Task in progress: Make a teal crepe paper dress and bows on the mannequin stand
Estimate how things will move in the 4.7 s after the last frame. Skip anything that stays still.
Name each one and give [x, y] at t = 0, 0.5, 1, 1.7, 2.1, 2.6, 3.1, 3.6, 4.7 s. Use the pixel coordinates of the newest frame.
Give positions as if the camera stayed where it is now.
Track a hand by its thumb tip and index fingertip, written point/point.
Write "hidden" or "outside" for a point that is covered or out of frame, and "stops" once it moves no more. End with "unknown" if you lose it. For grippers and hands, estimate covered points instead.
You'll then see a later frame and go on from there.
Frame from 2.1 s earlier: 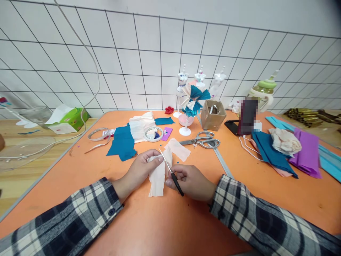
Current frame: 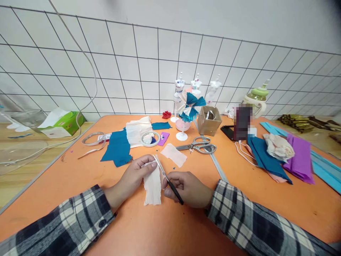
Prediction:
black-handled scissors: [168, 181] [168, 180] [168, 183] [169, 183] [168, 185] [168, 185] [168, 184] [168, 184] [189, 150]
small cream crepe paper piece: [153, 184] [153, 184] [152, 186] [157, 183] [157, 182] [157, 182] [157, 184] [157, 187] [174, 149]
left hand: [158, 163]/[155, 168] [158, 164]/[155, 167] [158, 167]/[155, 170] [160, 167]/[157, 169] [157, 168]/[158, 166] [156, 169]/[159, 166] [157, 170]/[156, 170] [160, 173]/[157, 175] [173, 142]/[170, 133]
right hand: [163, 193]/[166, 191] [163, 197]/[167, 191] [162, 203]/[164, 194] [164, 198]/[163, 190] [162, 205]/[161, 192] [163, 208]/[161, 191] [162, 206]/[165, 194] [162, 203]/[162, 192] [182, 156]/[182, 150]

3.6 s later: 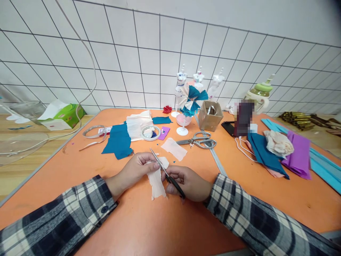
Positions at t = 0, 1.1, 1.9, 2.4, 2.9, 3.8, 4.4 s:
black-handled scissors: [168, 176] [189, 145] [189, 147] [187, 148] [185, 150] [185, 149] [184, 154]
small cream crepe paper piece: [157, 178] [174, 142] stops
teal crepe paper sheet: [119, 141] [119, 141] [117, 137] [113, 136] [126, 150] [123, 160] [165, 166]
left hand: [160, 166]/[157, 168] [173, 136]/[170, 127] [118, 147]/[118, 145] [113, 130]/[114, 137] [127, 135]/[127, 137] [124, 149]/[124, 145] [158, 157]/[154, 162]
right hand: [162, 193]/[162, 183] [182, 150]/[182, 144] [182, 153]/[181, 148] [180, 154]/[180, 149] [178, 157]/[178, 151] [179, 156]/[179, 151] [173, 165]/[176, 155]

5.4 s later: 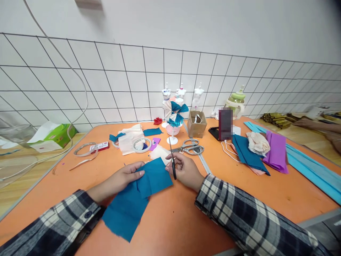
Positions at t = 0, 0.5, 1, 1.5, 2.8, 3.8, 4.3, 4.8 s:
black-handled scissors: [173, 159] [167, 175] [166, 179] stops
teal crepe paper sheet: [136, 196] [131, 180] [135, 184] [134, 185] [134, 185] [132, 192] stops
left hand: [147, 171]/[151, 169] [136, 162]/[138, 156] [141, 168]/[146, 163] [142, 170]/[147, 163] [140, 172]/[146, 161] [139, 157]/[145, 156] [139, 159]/[146, 157] [145, 173]/[147, 162]
right hand: [164, 170]/[166, 160] [164, 183]/[166, 187] [161, 192]/[166, 190] [160, 194]/[164, 192] [162, 194]/[165, 192] [164, 193]/[165, 188] [161, 196]/[165, 191] [162, 196]/[164, 192]

